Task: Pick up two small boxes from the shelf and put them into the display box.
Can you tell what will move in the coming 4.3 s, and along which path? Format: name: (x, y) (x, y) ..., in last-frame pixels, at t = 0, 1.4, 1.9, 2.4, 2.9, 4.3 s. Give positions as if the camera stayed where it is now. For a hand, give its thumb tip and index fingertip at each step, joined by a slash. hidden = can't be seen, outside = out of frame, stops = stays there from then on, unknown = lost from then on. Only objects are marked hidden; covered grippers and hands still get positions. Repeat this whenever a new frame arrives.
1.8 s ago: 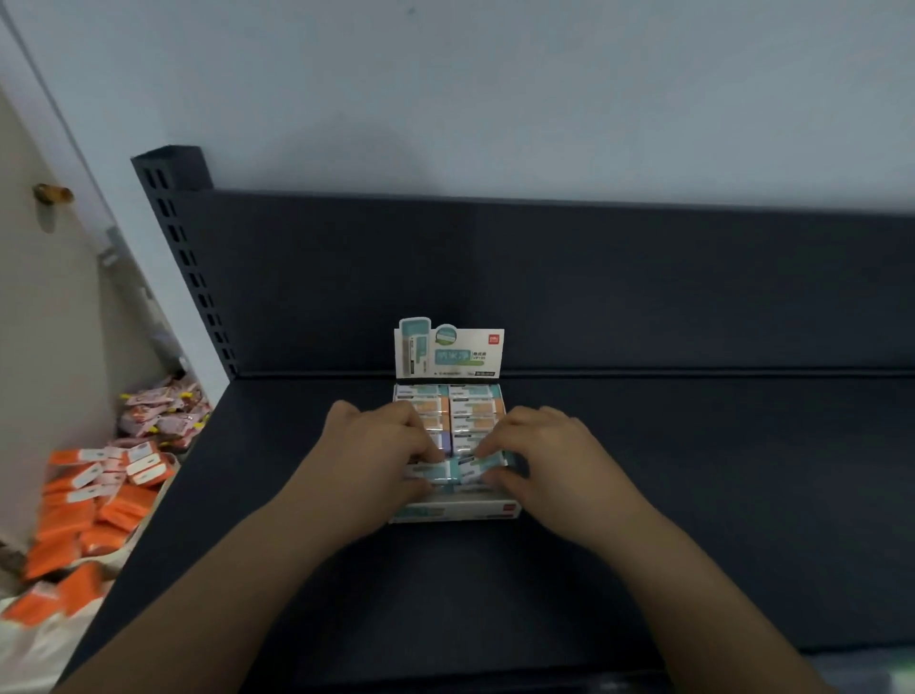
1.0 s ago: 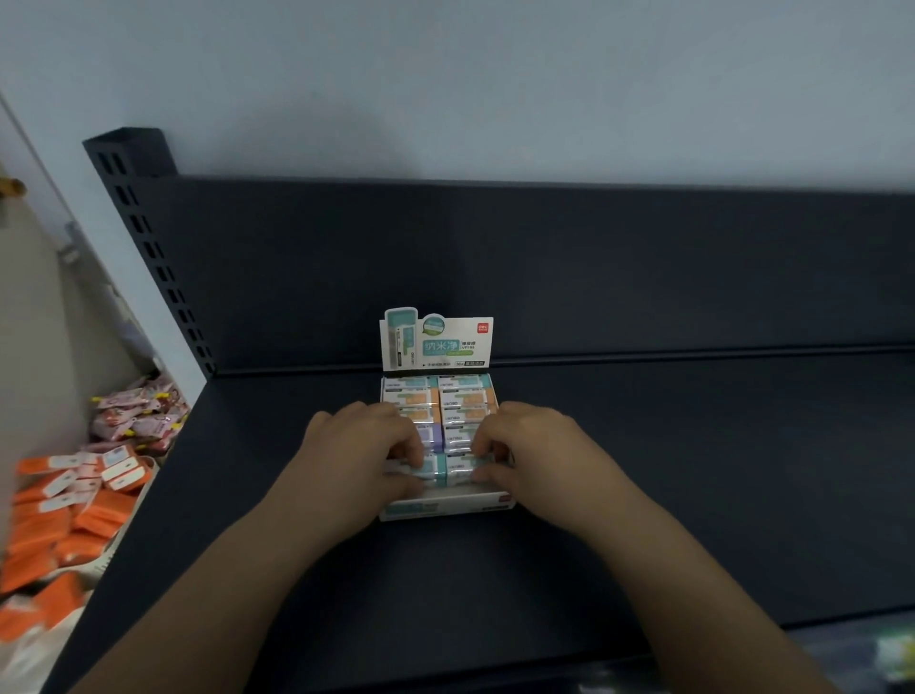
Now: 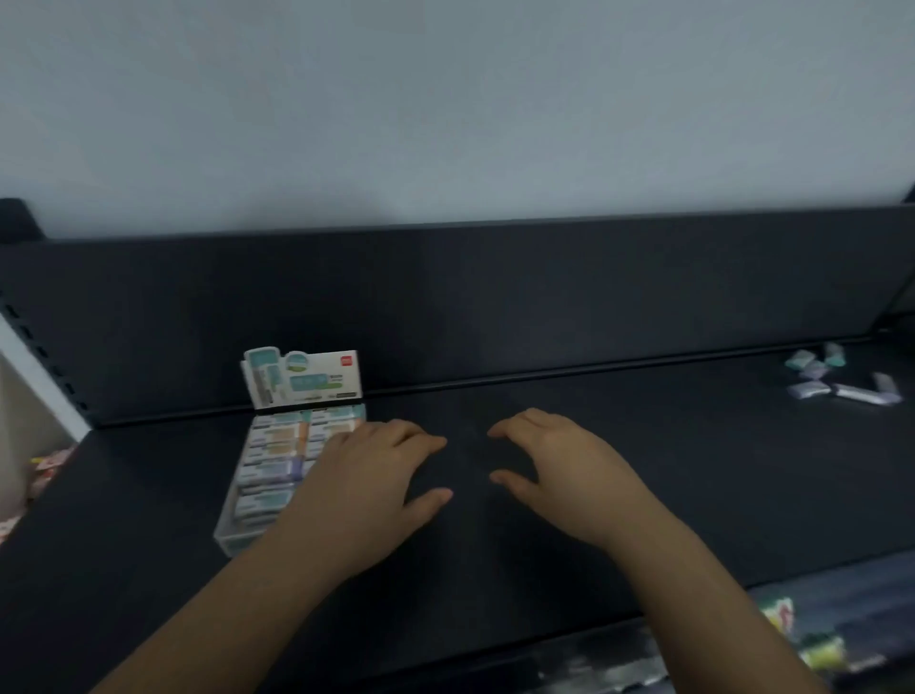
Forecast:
small teal and white box: (801, 359) (801, 359) (801, 359) (803, 362) (780, 373) (556, 429)
small teal and white box: (835, 353) (835, 353) (835, 353) (832, 367) (838, 375) (622, 414)
left hand: (457, 482)/(454, 423) (869, 436)/(820, 394) (883, 365)/(840, 350) (820, 356)/(805, 354) (787, 374)/(772, 371) (572, 436)/(557, 424)
right hand: (487, 468)/(482, 424) (876, 431)/(854, 400) (900, 376)/(882, 354) (871, 374)/(849, 364) (867, 382)/(848, 370) (639, 423)/(618, 405)

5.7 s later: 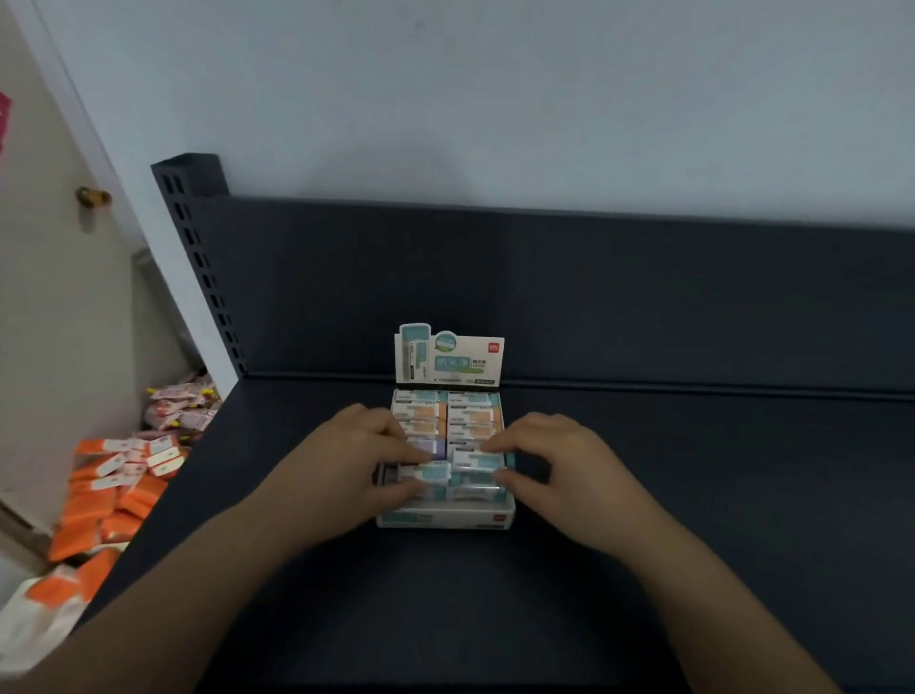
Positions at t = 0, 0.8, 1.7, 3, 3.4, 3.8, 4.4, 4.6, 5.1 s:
left hand: (430, 487)/(436, 448) (407, 483)/(421, 450) (408, 481)/(422, 454) outside outside outside outside outside outside
right hand: (496, 477)/(479, 445) (484, 484)/(473, 451) (483, 479)/(483, 460) outside outside outside outside outside outside

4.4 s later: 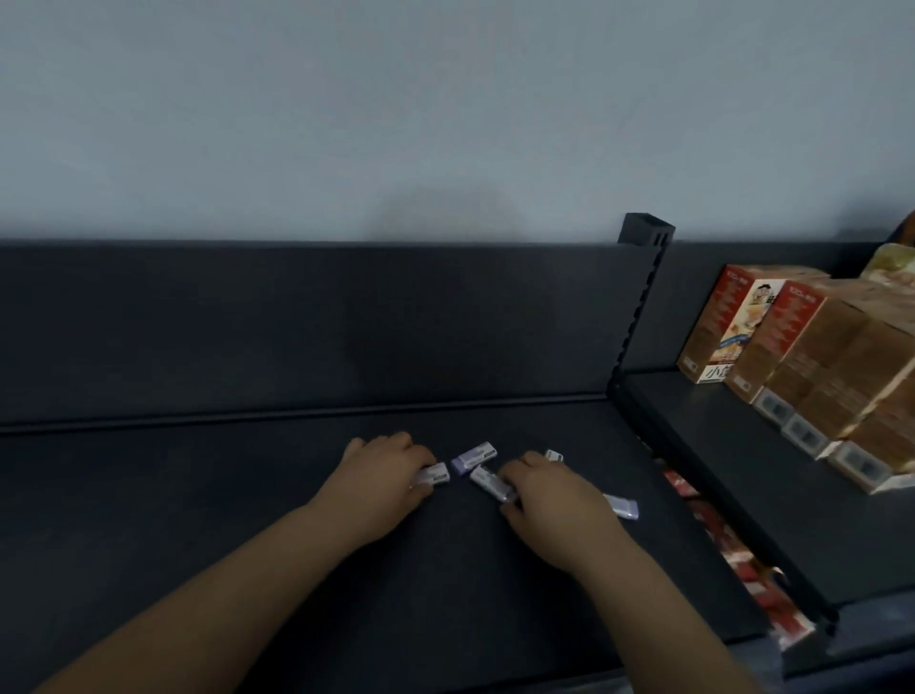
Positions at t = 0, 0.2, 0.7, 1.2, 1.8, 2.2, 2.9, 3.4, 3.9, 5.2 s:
small purple and white box: (430, 475) (413, 492) (389, 495) (286, 494) outside outside outside outside outside outside
small purple and white box: (492, 484) (467, 497) (470, 501) (361, 494) outside outside outside outside outside outside
left hand: (435, 481)/(439, 456) (412, 466)/(423, 438) (387, 490)/(400, 478) (277, 499)/(296, 478) outside outside outside outside outside outside
right hand: (502, 497)/(500, 479) (477, 506)/(482, 498) (484, 508)/(451, 504) (353, 503)/(335, 470) outside outside outside outside outside outside

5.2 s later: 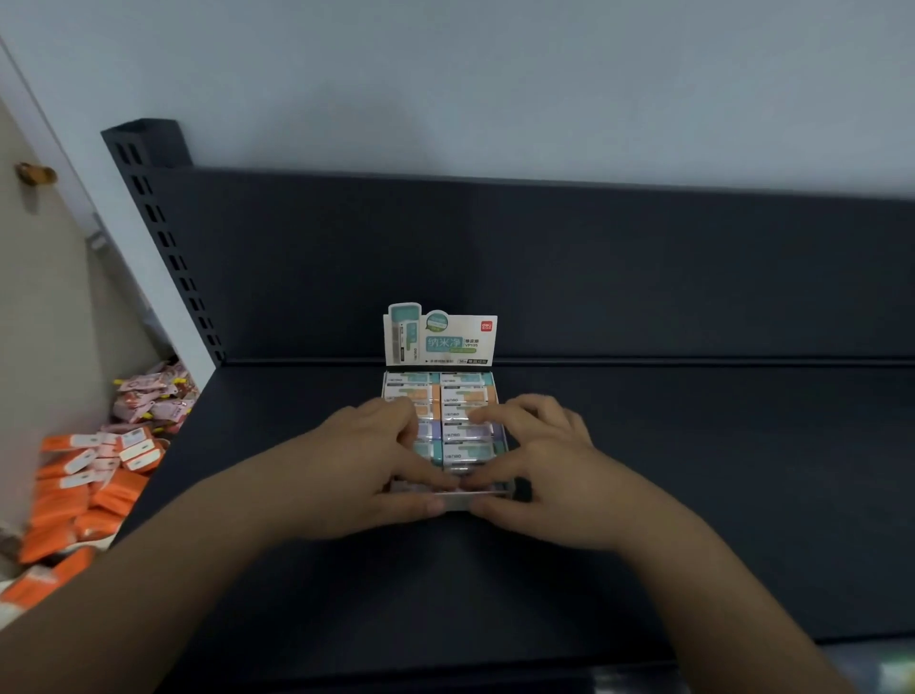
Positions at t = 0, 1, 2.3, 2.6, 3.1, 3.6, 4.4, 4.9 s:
left hand: (448, 507)/(475, 478) (430, 501)/(404, 488) outside outside outside outside outside outside
right hand: (466, 506)/(448, 486) (481, 503)/(475, 494) outside outside outside outside outside outside

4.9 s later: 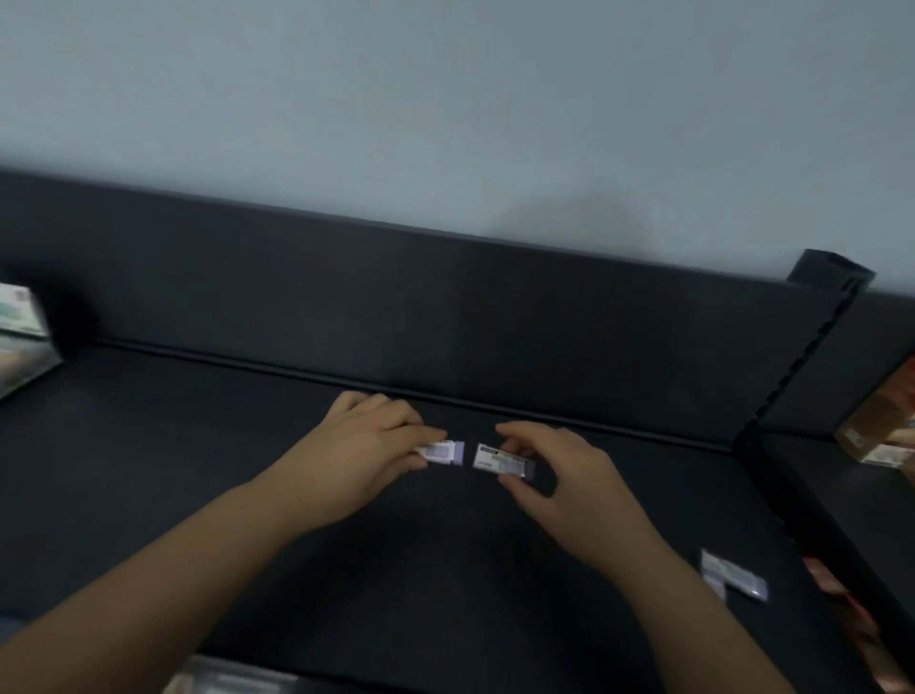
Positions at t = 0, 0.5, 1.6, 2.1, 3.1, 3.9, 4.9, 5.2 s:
small purple and white box: (439, 452) (128, 433) outside outside outside hidden hidden hidden
small purple and white box: (503, 462) (197, 436) outside outside outside hidden hidden hidden
left hand: (423, 459)/(442, 437) (97, 437)/(145, 411) outside outside outside outside (358, 523)/(400, 456) (498, 548)/(532, 480)
right hand: (505, 479)/(494, 431) (186, 449)/(177, 401) outside outside outside (7, 452)/(52, 409) (467, 552)/(500, 504) (640, 594)/(660, 559)

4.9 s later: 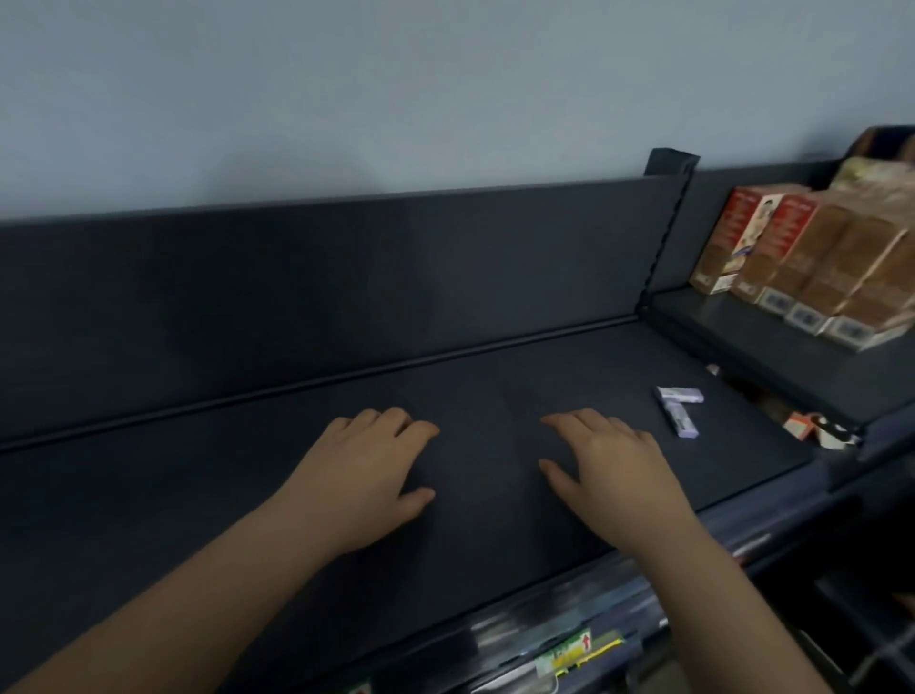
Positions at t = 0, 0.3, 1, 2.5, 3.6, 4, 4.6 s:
small purple and white box: (679, 418) (692, 409) (715, 393) (185, 525) outside outside outside
small purple and white box: (681, 393) (681, 393) (661, 399) (329, 481) outside outside outside
left hand: (448, 477)/(450, 409) (560, 440)/(558, 382) (698, 403)/(673, 394) (223, 524)/(236, 501) outside outside outside
right hand: (539, 455)/(541, 411) (650, 428)/(649, 400) (700, 419)/(680, 400) (327, 498)/(305, 483) outside outside outside

